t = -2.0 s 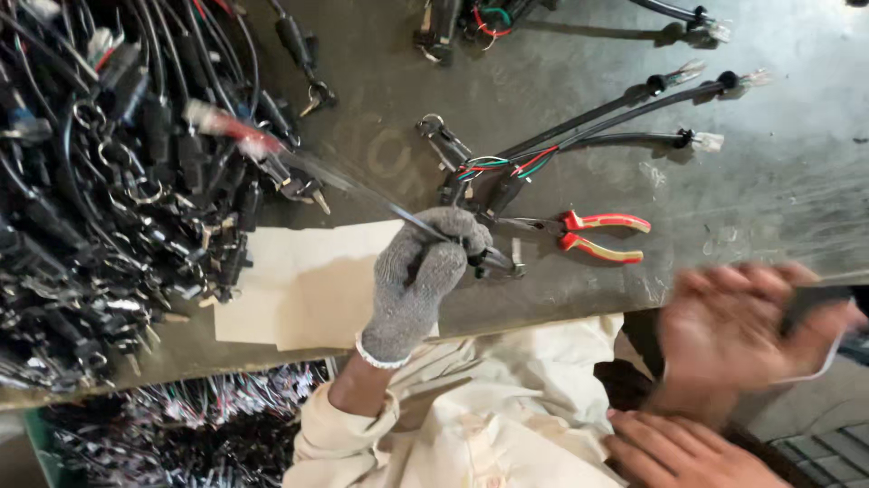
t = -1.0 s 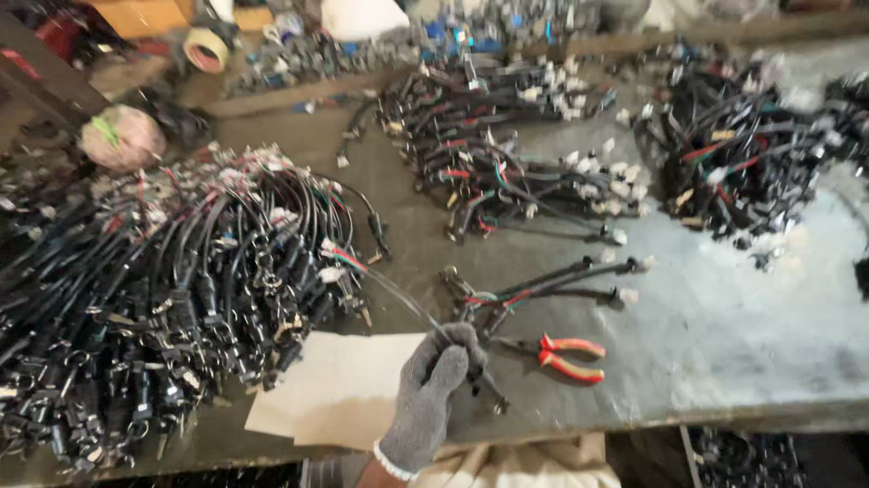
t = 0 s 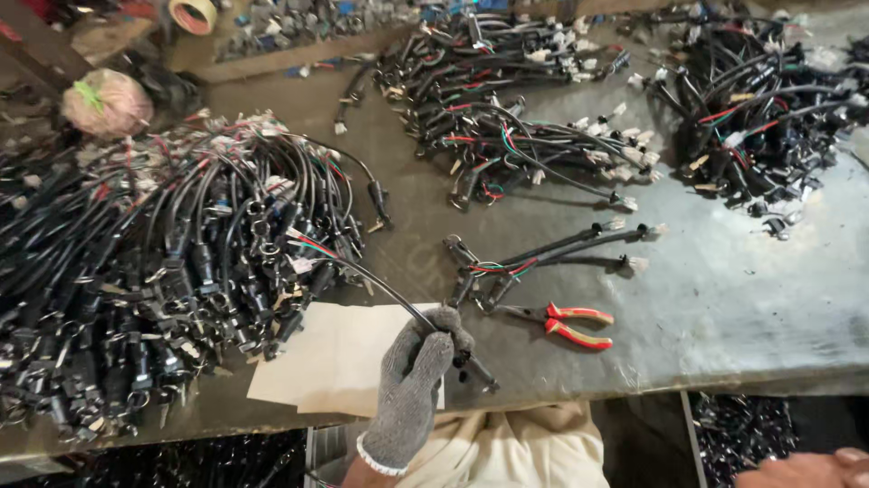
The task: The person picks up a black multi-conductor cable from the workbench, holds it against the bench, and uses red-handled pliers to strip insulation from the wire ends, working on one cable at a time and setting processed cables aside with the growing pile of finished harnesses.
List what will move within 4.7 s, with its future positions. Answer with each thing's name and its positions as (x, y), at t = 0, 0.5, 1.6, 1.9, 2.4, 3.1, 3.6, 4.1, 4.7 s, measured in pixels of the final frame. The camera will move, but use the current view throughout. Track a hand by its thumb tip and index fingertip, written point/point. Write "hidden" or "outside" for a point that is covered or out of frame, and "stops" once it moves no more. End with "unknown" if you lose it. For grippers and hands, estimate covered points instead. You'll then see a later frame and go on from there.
red-handled pliers: (557, 320) (557, 320) (557, 320) (557, 320) (557, 320) (557, 320) (557, 320) (557, 320) (586, 341)
black cable with key switch: (396, 297) (422, 287) (391, 344) (406, 331) (436, 323) (398, 337) (420, 417) (475, 272) (544, 271)
left hand: (444, 340)/(451, 319) (474, 338)/(484, 322) (486, 355)/(485, 341) (495, 362)/(487, 342) (495, 357)/(477, 320) (511, 365)/(508, 322) (503, 405)/(512, 374) (504, 336)/(513, 325) (498, 339)/(512, 326)
right hand: (829, 418)/(790, 405) (611, 384)/(624, 355) (505, 387)/(500, 340) (502, 375)/(499, 348) (500, 366)/(495, 349) (498, 392)/(487, 395) (514, 434)/(474, 426) (508, 389)/(523, 354) (566, 351)/(552, 342)

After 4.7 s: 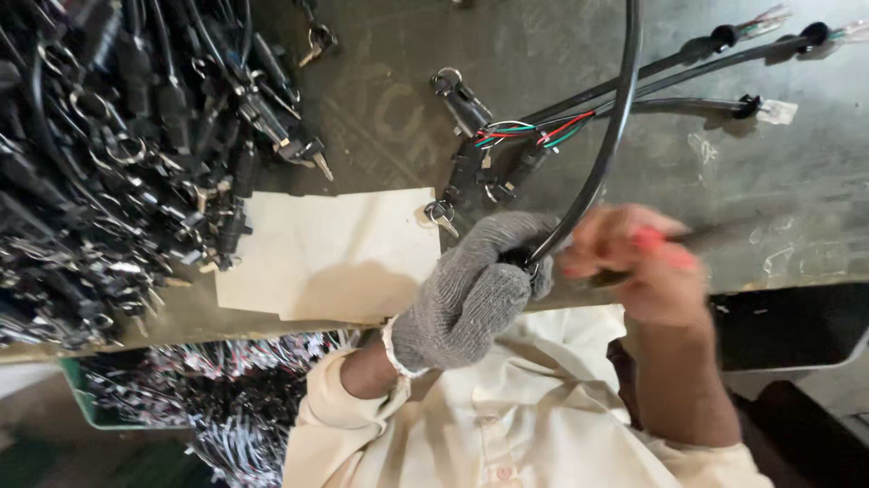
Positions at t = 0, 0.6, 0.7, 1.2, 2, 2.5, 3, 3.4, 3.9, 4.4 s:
red-handled pliers: (652, 249) (552, 253) (547, 255) (547, 260) (572, 250) (554, 221) (598, 188) stops
black cable with key switch: (611, 142) (592, 190) (568, 153) (564, 143) (673, 186) hidden hidden hidden hidden hidden
black cable with key switch: (672, 81) (672, 81) (672, 81) (672, 81) (672, 81) (672, 81) (573, 119) (603, 106) (539, 218) (730, 180)
black cable with key switch and white plug: (645, 106) (645, 106) (645, 106) (645, 106) (645, 106) (645, 106) (545, 123) (585, 88) stops
left hand: (518, 272)/(541, 232) (506, 308)/(498, 228) (509, 303)/(484, 218) (506, 276)/(480, 214) (546, 322)/(557, 231) (467, 231)/(446, 171) (475, 192)/(453, 125) (512, 212)/(469, 118) (509, 308)/(533, 293) (529, 280)/(554, 268)
right hand: (616, 258)/(595, 229) (521, 250)/(543, 230) (525, 260)/(536, 228) (536, 265)/(549, 239) (510, 238)/(547, 223) (527, 228)/(561, 200) (575, 124)/(571, 103) (639, 117)/(610, 107) (572, 257)/(564, 203) (630, 245)/(583, 295)

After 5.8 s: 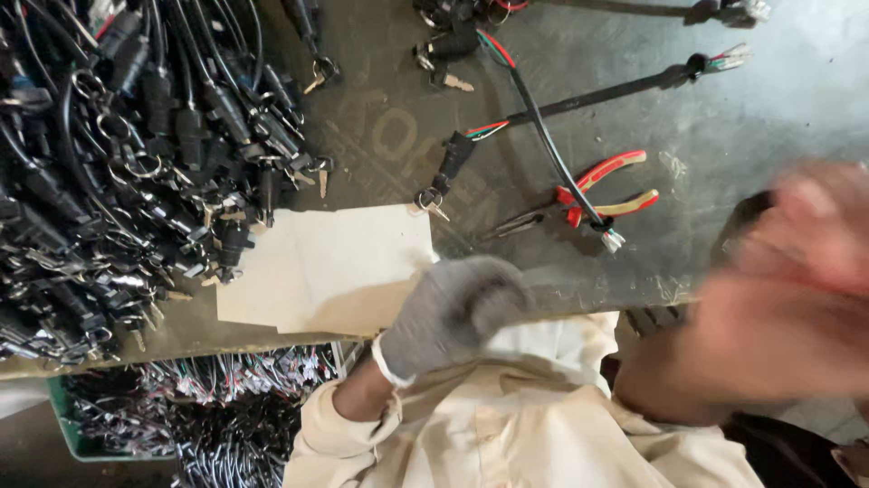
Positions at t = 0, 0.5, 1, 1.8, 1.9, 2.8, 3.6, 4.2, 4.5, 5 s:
black cable with key switch: (584, 285) (377, 273) (372, 285) (381, 222) (373, 253) (397, 316) (518, 191) (492, 158) (500, 159) (504, 154)
left hand: (523, 302)/(530, 293) (494, 254)/(480, 226) (510, 281)/(492, 258) (486, 270)/(465, 215) (491, 279)/(471, 231) (512, 331)/(518, 309) (533, 331)/(536, 281) (505, 284)/(515, 264) (509, 287)/(518, 261) (510, 287)/(520, 258)
right hand: (785, 289)/(804, 188) (504, 270)/(518, 227) (518, 266)/(514, 234) (516, 262)/(496, 242) (512, 266)/(495, 260) (500, 339)/(472, 313) (562, 349)/(567, 330) (767, 241)/(779, 258) (745, 220)/(781, 230) (743, 218)/(776, 230)

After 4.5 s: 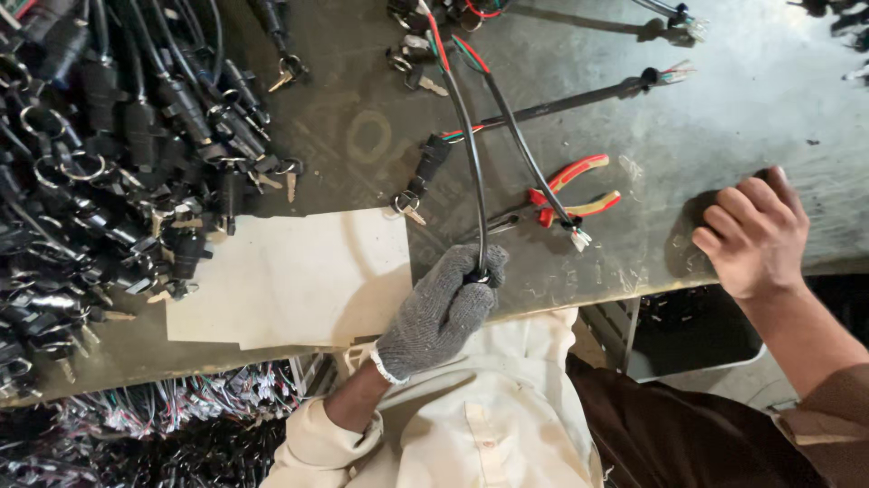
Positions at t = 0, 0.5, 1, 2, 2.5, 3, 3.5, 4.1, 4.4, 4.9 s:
red-handled pliers: (549, 205) (549, 205) (549, 205) (539, 209) (591, 220) (528, 269) (507, 263) (503, 275) (501, 272) (494, 262)
black cable with key switch: (474, 163) (477, 157) (475, 161) (496, 152) (548, 133) (594, 185) (523, 154) (570, 165) (563, 160) (540, 168)
black cable with key switch and white plug: (511, 122) (511, 122) (511, 122) (553, 95) (575, 81) stops
left hand: (484, 287)/(492, 262) (485, 288)/(493, 259) (483, 288)/(490, 260) (464, 286)/(474, 271) (488, 279)/(501, 260) (508, 306)/(505, 245) (488, 300)/(468, 225) (460, 278)/(465, 228) (484, 305)/(473, 225) (461, 285)/(451, 221)
right hand: (685, 219)/(713, 228) (684, 217)/(709, 228) (679, 221)/(705, 229) (518, 242)/(538, 171) (557, 236)/(580, 215) (492, 257)/(520, 235) (493, 276)/(507, 241) (486, 282)/(502, 253) (476, 271)/(495, 248) (482, 268)/(491, 242)

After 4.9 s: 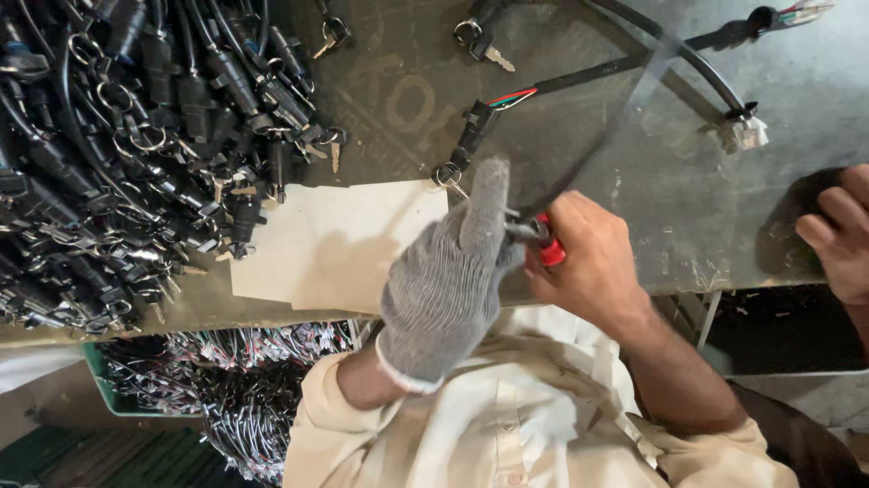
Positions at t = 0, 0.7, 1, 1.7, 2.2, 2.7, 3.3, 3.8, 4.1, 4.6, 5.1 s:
red-handled pliers: (546, 240) (560, 197) (567, 189) stops
black cable with key switch: (604, 136) (315, 15) stops
black cable with key switch: (604, 69) (632, 72) (625, 167) (729, 261) (692, 237) (498, 291) (625, 340) (659, 310) (516, 165) (390, 233) (397, 202)
left hand: (503, 265)/(493, 195) (530, 129)/(518, 95) (559, 271)/(549, 242) (531, 275)/(539, 249) (549, 268)/(565, 240) (466, 254)/(514, 218) (574, 339)/(570, 340) (581, 321)/(587, 305) (511, 224)/(527, 199) (520, 254)/(509, 227) (526, 249)/(501, 186)
right hand: (531, 246)/(543, 218) (520, 236)/(592, 182) (593, 261)/(599, 209) (709, 281)/(650, 295) (619, 309)/(581, 313) (497, 301)/(515, 302) (741, 424)/(625, 322) outside (549, 251)/(542, 191) (550, 244)/(551, 205) (543, 251)/(544, 206)

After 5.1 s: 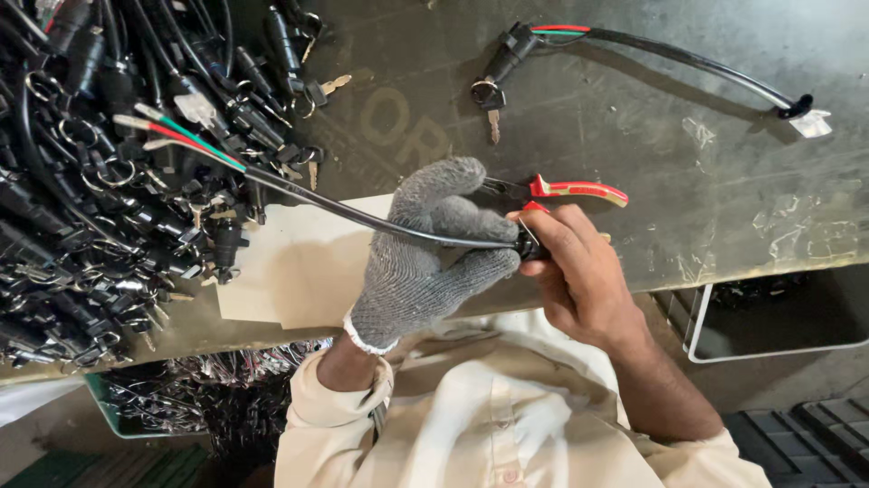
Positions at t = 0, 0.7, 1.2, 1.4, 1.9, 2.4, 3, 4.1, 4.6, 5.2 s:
red-handled pliers: (543, 194) (543, 194) (543, 194) (543, 194) (575, 191) (554, 236) (546, 239) (541, 260) (543, 247) (539, 186)
black cable with key switch: (373, 222) (380, 192) (392, 155) (419, 108) (545, 111) (635, 135) (602, 151) (624, 146) (657, 159) hidden
black cable with key switch and white plug: (652, 46) (652, 46) (652, 46) (652, 46) (652, 46) (652, 46) (652, 46) (652, 46) (652, 46) (638, 71)
left hand: (508, 258)/(480, 197) (535, 280)/(542, 225) (525, 276)/(527, 253) (519, 255)/(523, 202) (502, 248)/(500, 218) (500, 302)/(513, 234) (500, 301)/(488, 215) (496, 275)/(486, 206) (485, 281)/(481, 204) (415, 190)/(347, 111)
right hand: (528, 257)/(525, 213) (528, 264)/(509, 248) (533, 271)/(509, 229) (536, 259)/(548, 204) (554, 218)/(589, 176) (517, 234)/(538, 205) (508, 240)/(537, 220) (518, 259)/(534, 232) (500, 236)/(531, 208) (582, 103)/(559, 72)

